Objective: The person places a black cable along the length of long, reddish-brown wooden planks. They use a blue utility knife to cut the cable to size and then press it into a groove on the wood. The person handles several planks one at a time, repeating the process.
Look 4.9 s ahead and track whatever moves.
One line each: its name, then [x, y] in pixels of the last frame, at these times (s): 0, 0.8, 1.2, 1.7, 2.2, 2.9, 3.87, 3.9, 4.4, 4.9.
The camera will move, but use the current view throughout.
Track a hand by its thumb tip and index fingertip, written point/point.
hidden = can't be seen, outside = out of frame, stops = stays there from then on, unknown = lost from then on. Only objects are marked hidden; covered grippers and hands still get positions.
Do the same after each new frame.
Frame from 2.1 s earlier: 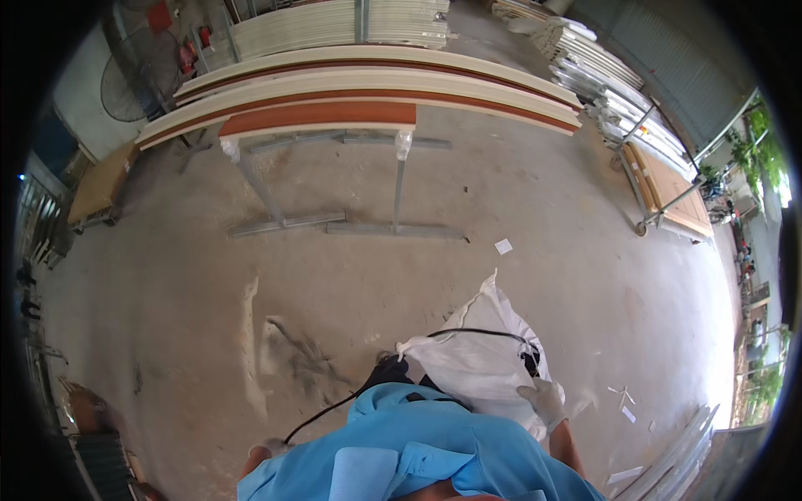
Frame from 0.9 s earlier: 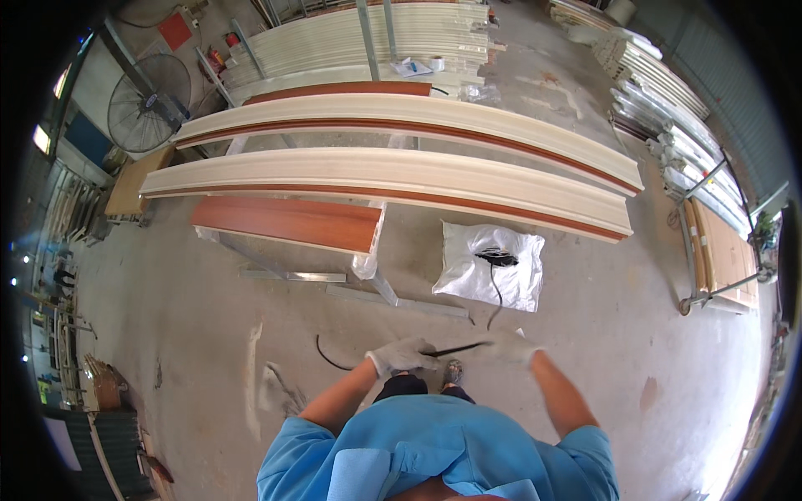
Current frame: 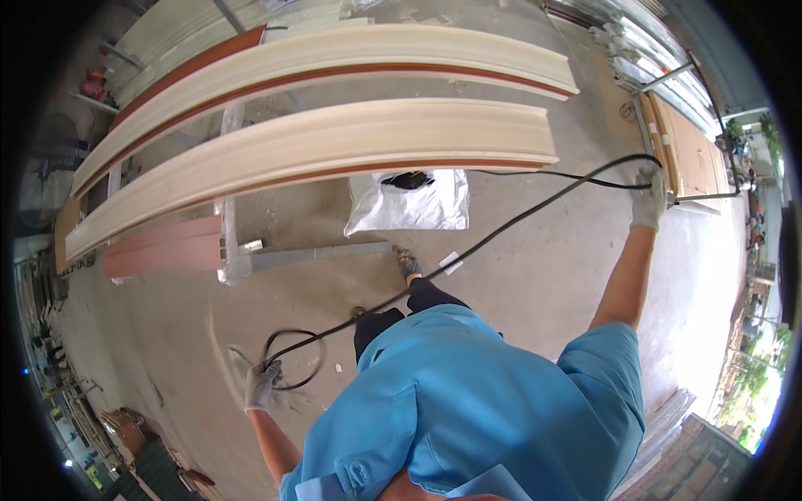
black rubber cable: [461, 258] [335, 155] [474, 71] [411, 48] [460, 85] [437, 86] [429, 50] [427, 52] [428, 19] [476, 33]
blue utility knife: outside outside outside outside outside outside [295, 3] [293, 5] [311, 7] outside
left hand: [278, 364]/[279, 366] [198, 265]/[205, 246] outside [407, 11]/[402, 11] [401, 33]/[396, 31] [408, 71]/[413, 77] [413, 67]/[426, 72] [412, 67]/[424, 72] [377, 17]/[374, 29] outside
right hand: [662, 172]/[652, 165] [563, 170]/[557, 163] [600, 114]/[595, 112] [639, 127]/[635, 130] outside outside [287, 7]/[287, 3] [284, 6]/[283, 3] [326, 21]/[316, 35] [436, 3]/[432, 16]

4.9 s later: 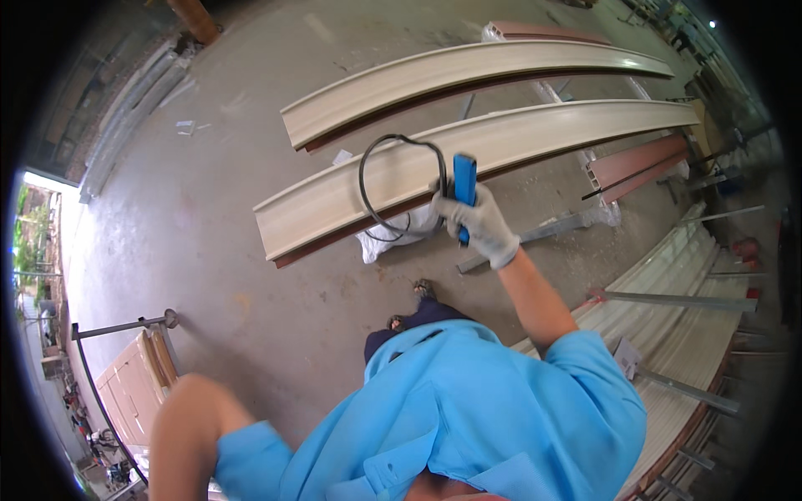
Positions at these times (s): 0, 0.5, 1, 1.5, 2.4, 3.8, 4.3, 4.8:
black rubber cable: [373, 148] [336, 157] [263, 137] [226, 102] [286, 35] [527, 30] [583, 45] [593, 57]
blue utility knife: [465, 194] [383, 121] [300, 101] [290, 108] [296, 31] [469, 14] [588, 20] [598, 36]
left hand: [263, 377]/[254, 337] [113, 387]/[93, 370] [91, 209]/[93, 174] [200, 112]/[212, 118] [309, 5]/[313, 7] [564, 19]/[567, 23] [605, 48]/[605, 53] [608, 56]/[608, 59]
right hand: [439, 205]/[435, 189] [370, 110]/[373, 104] [304, 74]/[291, 68] [297, 68]/[301, 60] [332, 60]/[327, 63] [468, 56]/[465, 60] [570, 39]/[574, 50] [582, 53]/[589, 61]

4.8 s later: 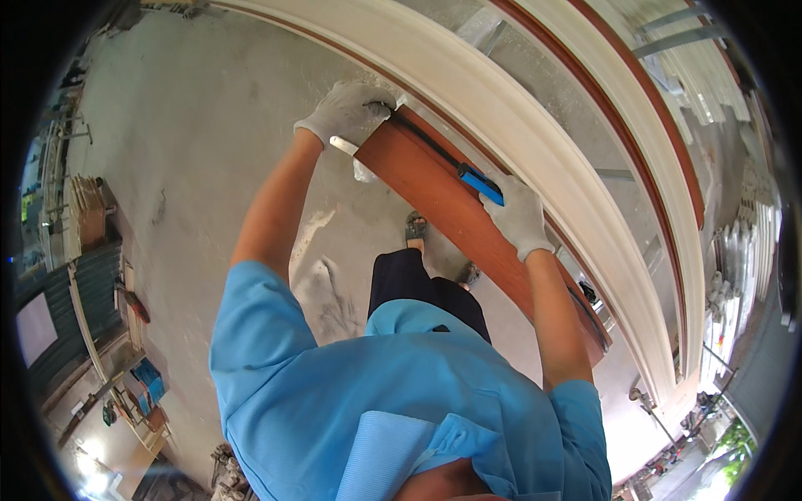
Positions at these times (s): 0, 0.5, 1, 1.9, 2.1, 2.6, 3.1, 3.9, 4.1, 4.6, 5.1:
black rubber cable: [451, 160] [389, 116] [395, 121] [409, 125] [476, 193] [486, 200] [476, 189] [483, 197] [488, 202] [501, 214] [505, 217]
blue utility knife: [482, 185] [415, 134] [424, 128] [423, 120] [420, 124] [411, 124] [503, 148] [422, 117] [414, 119] [421, 127] [419, 125]
reddish-brown plank: [470, 219] [470, 219] [479, 223] [487, 225] [488, 225] [486, 221] [481, 214] [480, 220] [484, 221] [490, 224] [488, 228]
left hand: [384, 111]/[385, 108] [383, 119]/[391, 117] [394, 137]/[391, 133] [397, 116]/[402, 123] [397, 115]/[402, 120] [393, 113]/[399, 120] [390, 115]/[393, 123] [391, 111]/[395, 121] [390, 111]/[394, 122] [390, 106]/[394, 115] [389, 106]/[391, 115]
right hand: [483, 196]/[489, 175] [423, 146]/[421, 133] [422, 137]/[424, 123] [410, 131]/[422, 124] [409, 135]/[420, 127] [402, 140]/[411, 122] [485, 161]/[505, 131] [436, 125]/[426, 99] [429, 130]/[423, 104] [433, 137]/[429, 110] [429, 136]/[426, 110]

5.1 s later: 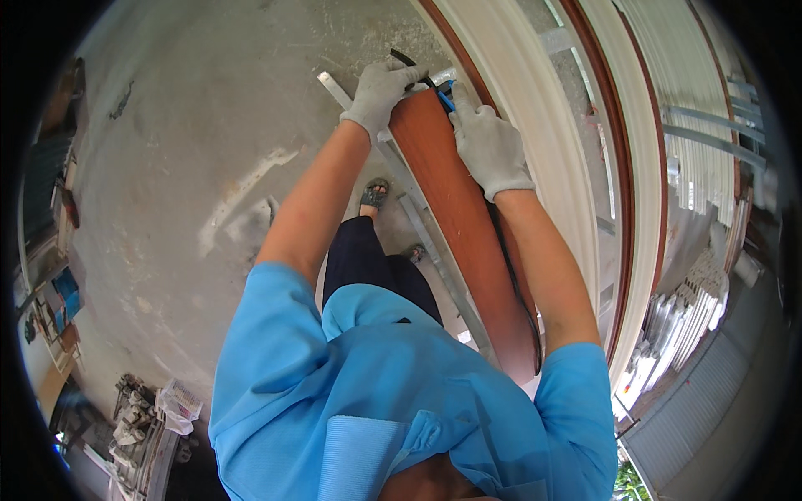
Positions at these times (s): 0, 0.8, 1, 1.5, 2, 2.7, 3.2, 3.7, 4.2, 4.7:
black rubber cable: [496, 225] [475, 179] [471, 181] [466, 183] [449, 131] [502, 225] [495, 213] [448, 161] [434, 182] [454, 236]
blue utility knife: [449, 101] [485, 183] [483, 183] [481, 179] [473, 127] [463, 104] [461, 107] [476, 153] [470, 189] [535, 252]
reddish-brown plank: [470, 228] [468, 222] [464, 223] [459, 231] [457, 229] [475, 231] [475, 229] [433, 237] stops
long cream profile with brown edge: [541, 125] [541, 125] [541, 125] [541, 125] [541, 125] [541, 125] [541, 125] [541, 125] [525, 103] [565, 192]
left hand: [426, 69]/[421, 78] [428, 70]/[427, 78] [428, 72]/[426, 80] [427, 70]/[424, 76] [430, 72]/[427, 81] [443, 75]/[433, 91] [439, 79]/[433, 92] [406, 2]/[403, 12] outside [464, 50]/[460, 30]
right hand: [455, 117]/[462, 90] [488, 202]/[495, 169] [486, 202]/[493, 169] [481, 198]/[489, 165] [465, 133]/[483, 114] [455, 112]/[459, 98] [449, 118]/[451, 108] [462, 161]/[472, 136] [459, 191]/[466, 168] [522, 245]/[535, 233]

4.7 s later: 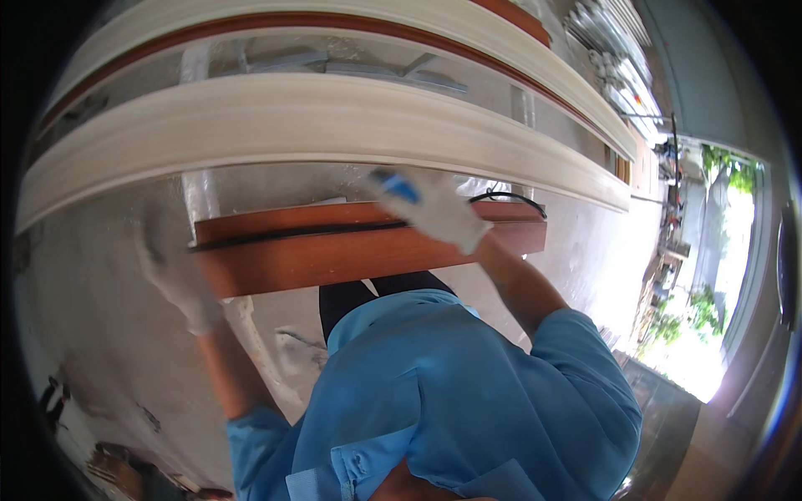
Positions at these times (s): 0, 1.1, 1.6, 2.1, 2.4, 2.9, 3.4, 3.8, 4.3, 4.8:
black rubber cable: [370, 227] [370, 227] [362, 210] [319, 183] [330, 183] [340, 184] [324, 185] [318, 196] [319, 166] [338, 182]
blue utility knife: [399, 188] [553, 182] [544, 173] [230, 204] [218, 219] [254, 216] [269, 191] [274, 196] [309, 191] [292, 206]
reddish-brown plank: [370, 248] [370, 248] [383, 230] [337, 220] [340, 224] [343, 244] [320, 260] stops
long cream profile with brown edge: [351, 123] [495, 128] [226, 176] stops
left hand: [168, 217]/[153, 203] [369, 115]/[365, 121] [390, 220]/[371, 206] [191, 239]/[196, 239] [199, 239]/[203, 239] [193, 237]/[198, 241] [172, 224]/[183, 217] [174, 227]/[174, 217] [184, 226]/[184, 219] [196, 227]/[202, 225]
right hand: [381, 203]/[381, 175] [582, 174]/[567, 165] [553, 152]/[536, 145] [238, 209]/[218, 193] [228, 221]/[210, 210] [266, 213]/[239, 208] [274, 197]/[251, 175] [278, 225]/[262, 191] [305, 210]/[303, 190] [292, 217]/[277, 205]

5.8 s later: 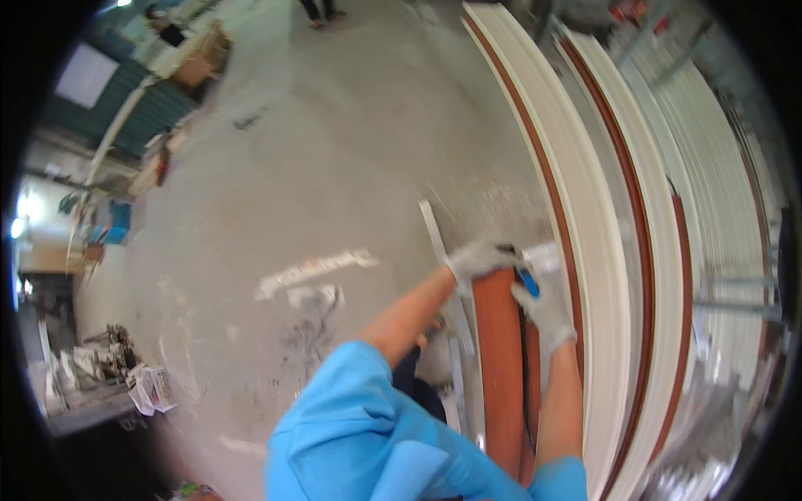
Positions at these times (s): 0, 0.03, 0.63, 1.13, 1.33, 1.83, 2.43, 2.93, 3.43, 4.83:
black rubber cable: [524, 344] [523, 352] [525, 349] [528, 348] [527, 345] [524, 346] [520, 388] [518, 362] [521, 402] [514, 441]
blue utility knife: [528, 282] [529, 283] [527, 273] [525, 271] [525, 266] [518, 263] [528, 397] [521, 282] [529, 371] outside
reddish-brown plank: [505, 363] [505, 363] [509, 356] [509, 361] [508, 361] [508, 365] [503, 401] [507, 381] [503, 405] [508, 456]
left hand: [516, 259]/[517, 256] [516, 260]/[515, 256] [512, 245]/[514, 244] [511, 243]/[512, 240] [471, 260]/[456, 250] [502, 337]/[489, 325] [500, 306]/[486, 295] [502, 311]/[481, 294] [500, 303]/[486, 287] outside
right hand: [514, 288]/[521, 272] [518, 286]/[526, 270] [526, 284]/[532, 271] [525, 284]/[532, 269] [525, 273]/[533, 259] [519, 270]/[524, 255] [527, 406]/[534, 391] [522, 292]/[526, 280] [529, 382]/[534, 367] outside/[515, 500]

